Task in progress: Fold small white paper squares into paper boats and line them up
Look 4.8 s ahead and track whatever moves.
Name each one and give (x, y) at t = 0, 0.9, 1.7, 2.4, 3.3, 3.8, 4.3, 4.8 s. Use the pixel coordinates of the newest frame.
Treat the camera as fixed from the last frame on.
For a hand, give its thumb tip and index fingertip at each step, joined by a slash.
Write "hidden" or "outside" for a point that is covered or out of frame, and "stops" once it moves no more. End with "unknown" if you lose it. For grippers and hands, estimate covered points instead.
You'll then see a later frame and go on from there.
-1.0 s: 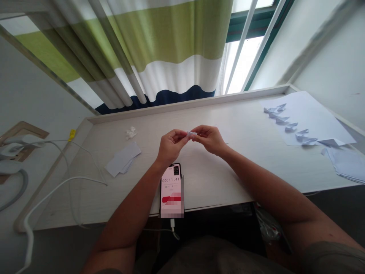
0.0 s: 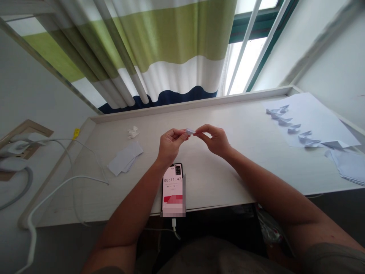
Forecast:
left hand: (191, 133)/(186, 133) (195, 134)/(188, 133) (193, 134)/(187, 130) (195, 136)/(188, 136) (193, 135)/(192, 137) (197, 139)/(194, 141) (195, 137)/(192, 135) (192, 136)/(192, 135)
right hand: (194, 133)/(195, 135) (192, 138)/(194, 132) (193, 134)/(193, 136) (194, 132)/(194, 133) (193, 135)/(190, 137) (192, 135)/(193, 139) (191, 133)/(192, 136) (190, 137)/(188, 138)

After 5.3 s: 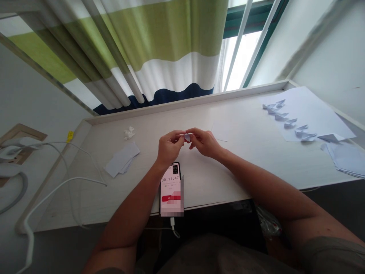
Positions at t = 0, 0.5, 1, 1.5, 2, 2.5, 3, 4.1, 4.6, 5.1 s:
right hand: (188, 136)/(184, 137) (186, 134)/(191, 134) (186, 136)/(188, 134) (187, 135)/(189, 137) (191, 133)/(190, 134) (202, 121)/(203, 124) (192, 134)/(193, 138) (190, 133)/(192, 137) (191, 133)/(191, 138) (188, 134)/(191, 135)

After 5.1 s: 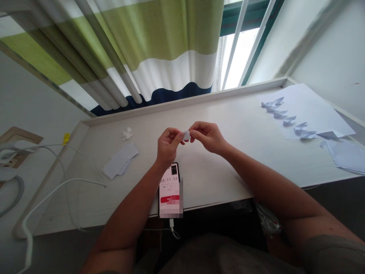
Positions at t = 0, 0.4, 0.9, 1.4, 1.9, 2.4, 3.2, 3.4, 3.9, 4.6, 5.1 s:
right hand: (186, 134)/(189, 135) (184, 133)/(186, 133) (186, 130)/(186, 127) (185, 133)/(184, 130) (184, 134)/(186, 135) (184, 133)/(187, 134) (190, 125)/(191, 126) (191, 124)/(192, 126) (190, 126)/(191, 127) (186, 137)/(191, 130) (185, 140)/(187, 137)

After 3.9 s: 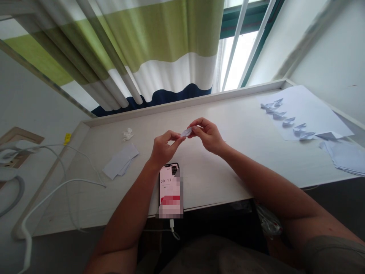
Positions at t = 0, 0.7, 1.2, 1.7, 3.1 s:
right hand: (191, 127)/(191, 127) (186, 138)/(191, 130) (185, 140)/(187, 137) (187, 143)/(187, 143) (186, 137)/(189, 131)

